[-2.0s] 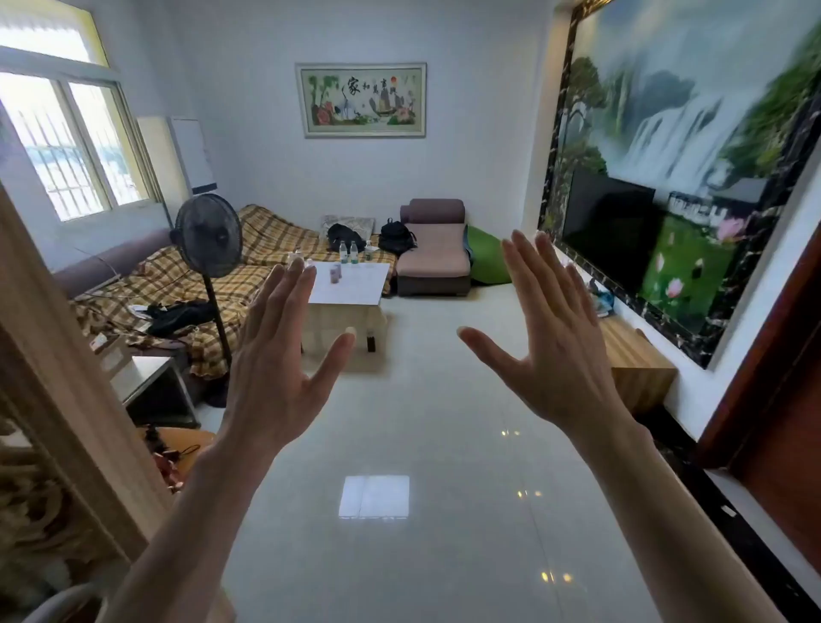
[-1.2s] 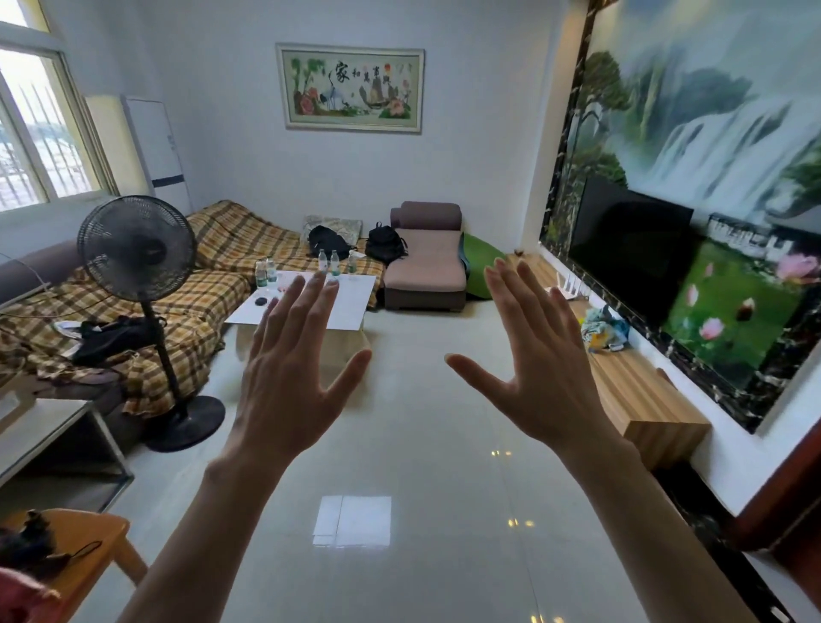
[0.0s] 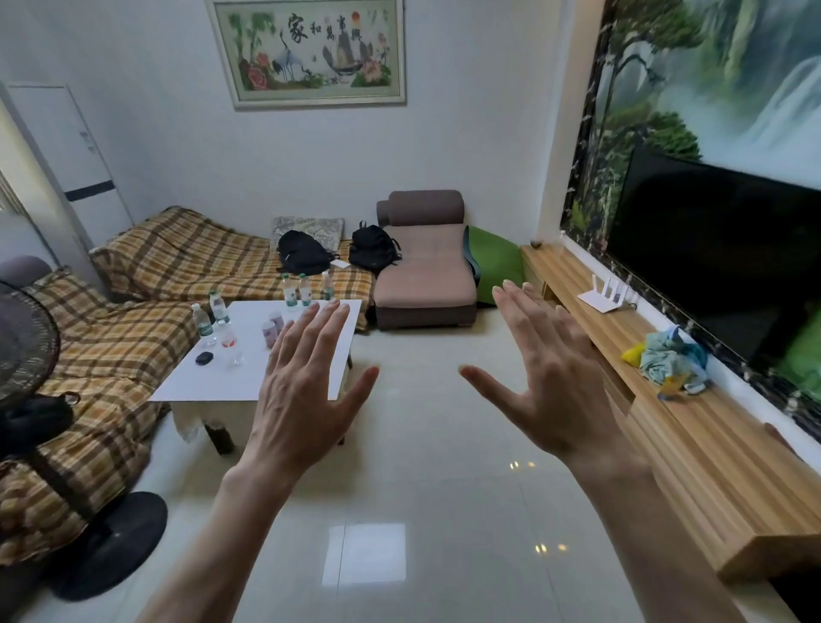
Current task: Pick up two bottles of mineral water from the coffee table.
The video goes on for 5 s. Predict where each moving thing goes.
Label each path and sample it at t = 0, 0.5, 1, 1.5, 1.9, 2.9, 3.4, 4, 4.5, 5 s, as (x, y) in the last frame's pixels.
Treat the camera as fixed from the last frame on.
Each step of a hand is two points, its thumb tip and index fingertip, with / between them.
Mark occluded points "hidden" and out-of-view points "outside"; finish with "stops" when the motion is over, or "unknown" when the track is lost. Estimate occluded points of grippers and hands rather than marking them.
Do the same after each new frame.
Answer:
left hand: (372, 364)/(340, 305) (362, 275)/(340, 245) (338, 226)/(323, 207) (356, 208)/(343, 194) (359, 190)/(347, 176) (314, 210)/(301, 206) (304, 224)/(290, 224) (312, 242)/(300, 244) (331, 269)/(321, 270) (324, 272)/(321, 271)
right hand: (466, 364)/(502, 288) (415, 268)/(434, 229) (378, 216)/(392, 190) (388, 201)/(397, 183) (402, 181)/(407, 166) (335, 195)/(332, 187) (314, 209)/(308, 203) (307, 235)/(297, 236) (310, 275)/(298, 276) (308, 270)/(306, 270)

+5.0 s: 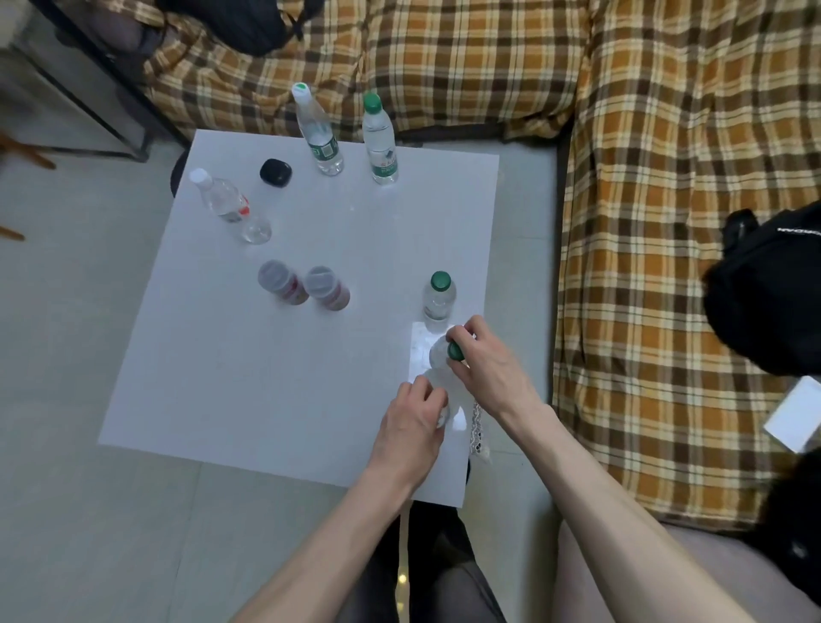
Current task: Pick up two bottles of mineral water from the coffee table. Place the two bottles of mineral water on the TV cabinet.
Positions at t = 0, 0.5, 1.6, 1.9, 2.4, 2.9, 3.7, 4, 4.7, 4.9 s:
white-capped water bottle with green label: (439, 411) (362, 419) outside outside outside hidden hidden hidden outside outside
green-capped water bottle: (446, 356) (424, 377) outside outside outside hidden hidden hidden outside outside
left hand: (431, 424)/(437, 413) (335, 443)/(321, 430) unknown
right hand: (456, 358)/(459, 349) (411, 385)/(413, 366) unknown

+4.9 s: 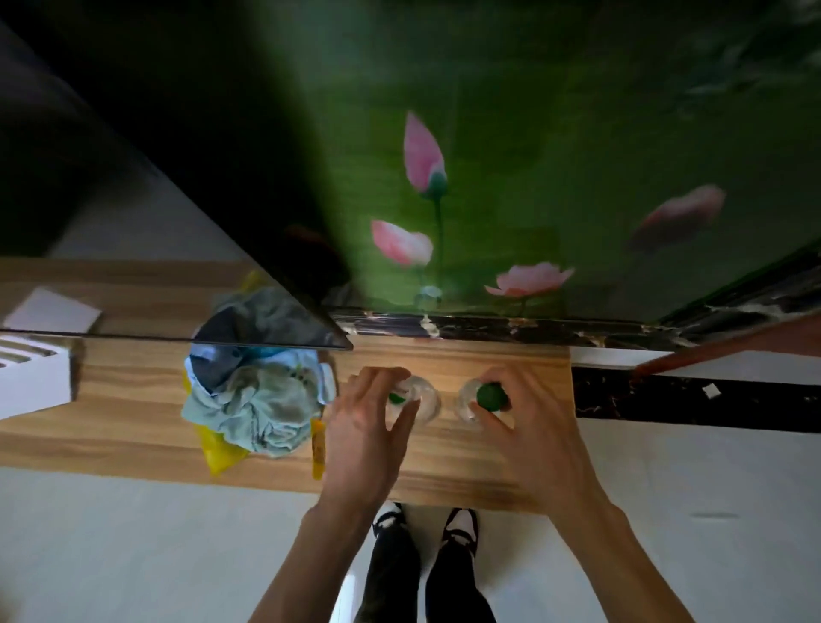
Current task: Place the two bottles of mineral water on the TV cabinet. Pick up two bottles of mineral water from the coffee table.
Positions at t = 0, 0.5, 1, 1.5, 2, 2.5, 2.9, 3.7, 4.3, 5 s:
white-capped water bottle with green label: (413, 399) (399, 370) (396, 365) (393, 366) (393, 366) (393, 366) hidden hidden hidden hidden
green-capped water bottle: (480, 399) (439, 374) (422, 369) (424, 366) (424, 366) (424, 366) hidden hidden hidden hidden
left hand: (415, 405)/(409, 377) (399, 372)/(395, 354) (394, 368)/(393, 349) (398, 376)/(388, 345) (376, 403)/(349, 365) outside unknown
right hand: (472, 412)/(480, 391) (435, 377)/(435, 361) (420, 366)/(419, 356) (418, 368)/(419, 341) (425, 395)/(439, 337) outside unknown

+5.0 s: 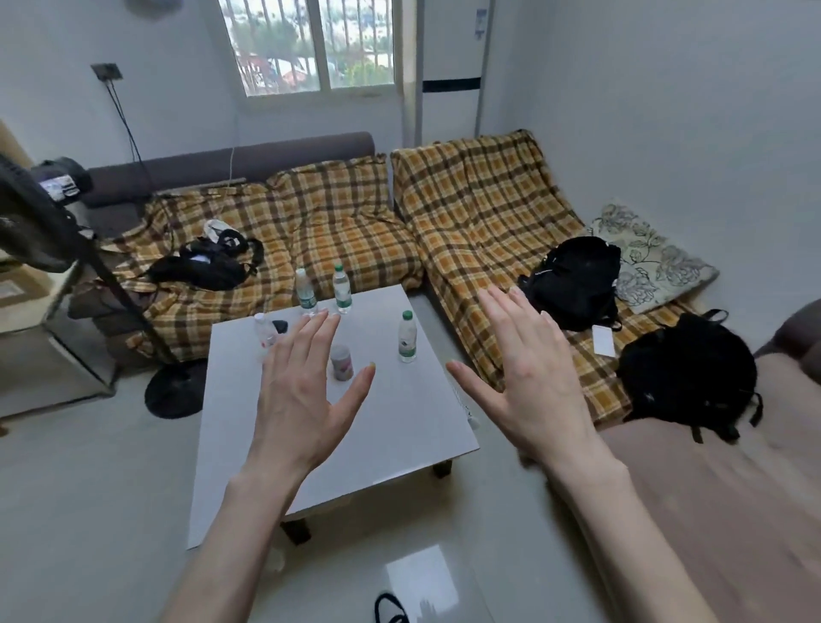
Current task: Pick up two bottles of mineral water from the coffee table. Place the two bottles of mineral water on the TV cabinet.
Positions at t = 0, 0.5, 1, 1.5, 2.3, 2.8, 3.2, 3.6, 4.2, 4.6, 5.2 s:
green-capped water bottle: (407, 335) (407, 335) (407, 335) (407, 335) (402, 335) (401, 334) (389, 321) (387, 317) (387, 304) (372, 282) (291, 305)
green-capped water bottle: (341, 286) (341, 286) (341, 286) (341, 286) (341, 286) (341, 286) (341, 286) (345, 290) (345, 303) (344, 286) (235, 344)
left hand: (366, 365)/(334, 314) (364, 286)/(340, 256) (364, 258)/(342, 240) (357, 252)/(339, 241) (356, 283)/(345, 273) (350, 279)/(343, 270) (346, 270)/(340, 256) (338, 279)/(342, 271) (347, 280)/(340, 276) (340, 254)/(330, 255) (225, 304)/(209, 314)
right hand: (454, 358)/(487, 292) (419, 279)/(438, 239) (404, 252)/(416, 225) (401, 273)/(404, 252) (402, 319)/(404, 313) (396, 318)/(401, 314) (386, 304)/(391, 303) (385, 300)/(387, 298) (381, 286)/(389, 281) (365, 257)/(377, 254) (272, 281)/(286, 272)

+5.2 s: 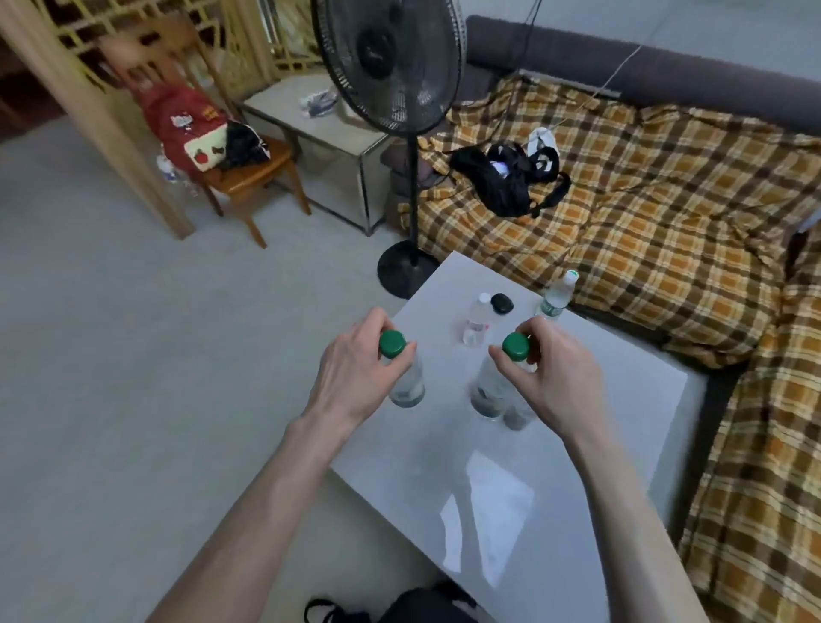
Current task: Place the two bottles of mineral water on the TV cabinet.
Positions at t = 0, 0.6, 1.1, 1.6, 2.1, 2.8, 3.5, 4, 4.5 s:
green-capped water bottle: (498, 378) (106, 415) outside outside outside hidden hidden hidden outside
green-capped water bottle: (403, 370) outside outside outside outside hidden hidden hidden outside
left hand: (412, 343)/(384, 344) outside outside outside unknown
right hand: (495, 350)/(523, 352) (62, 380)/(108, 359) outside outside outside unknown

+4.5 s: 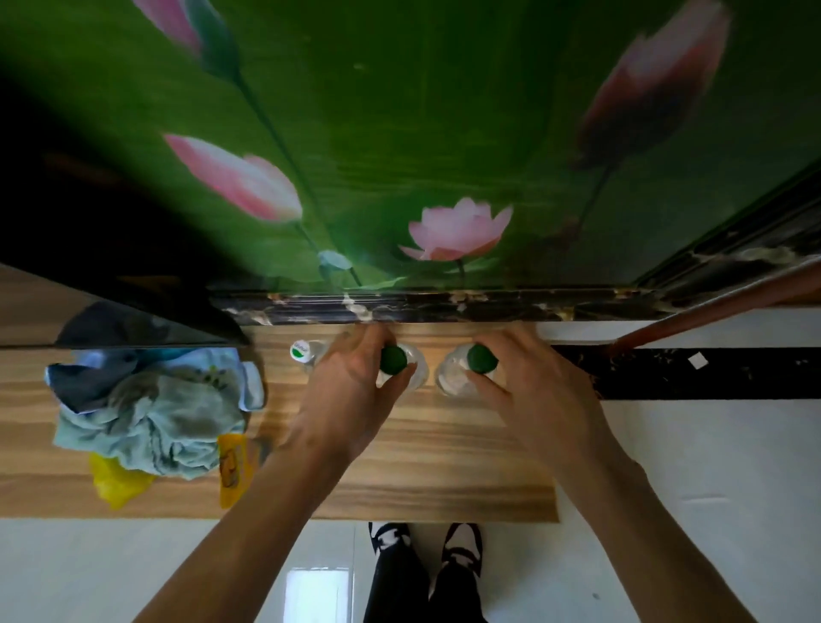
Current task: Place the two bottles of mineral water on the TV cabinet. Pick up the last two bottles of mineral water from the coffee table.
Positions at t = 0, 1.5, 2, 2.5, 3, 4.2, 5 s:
green-capped water bottle: (463, 369) (429, 361) (430, 370) (430, 370) hidden hidden hidden
left hand: (408, 368)/(391, 356) (404, 362)/(390, 341) (379, 378)/(364, 324) unknown
right hand: (466, 375)/(474, 345) (433, 370)/(435, 332) (437, 401)/(456, 313) unknown

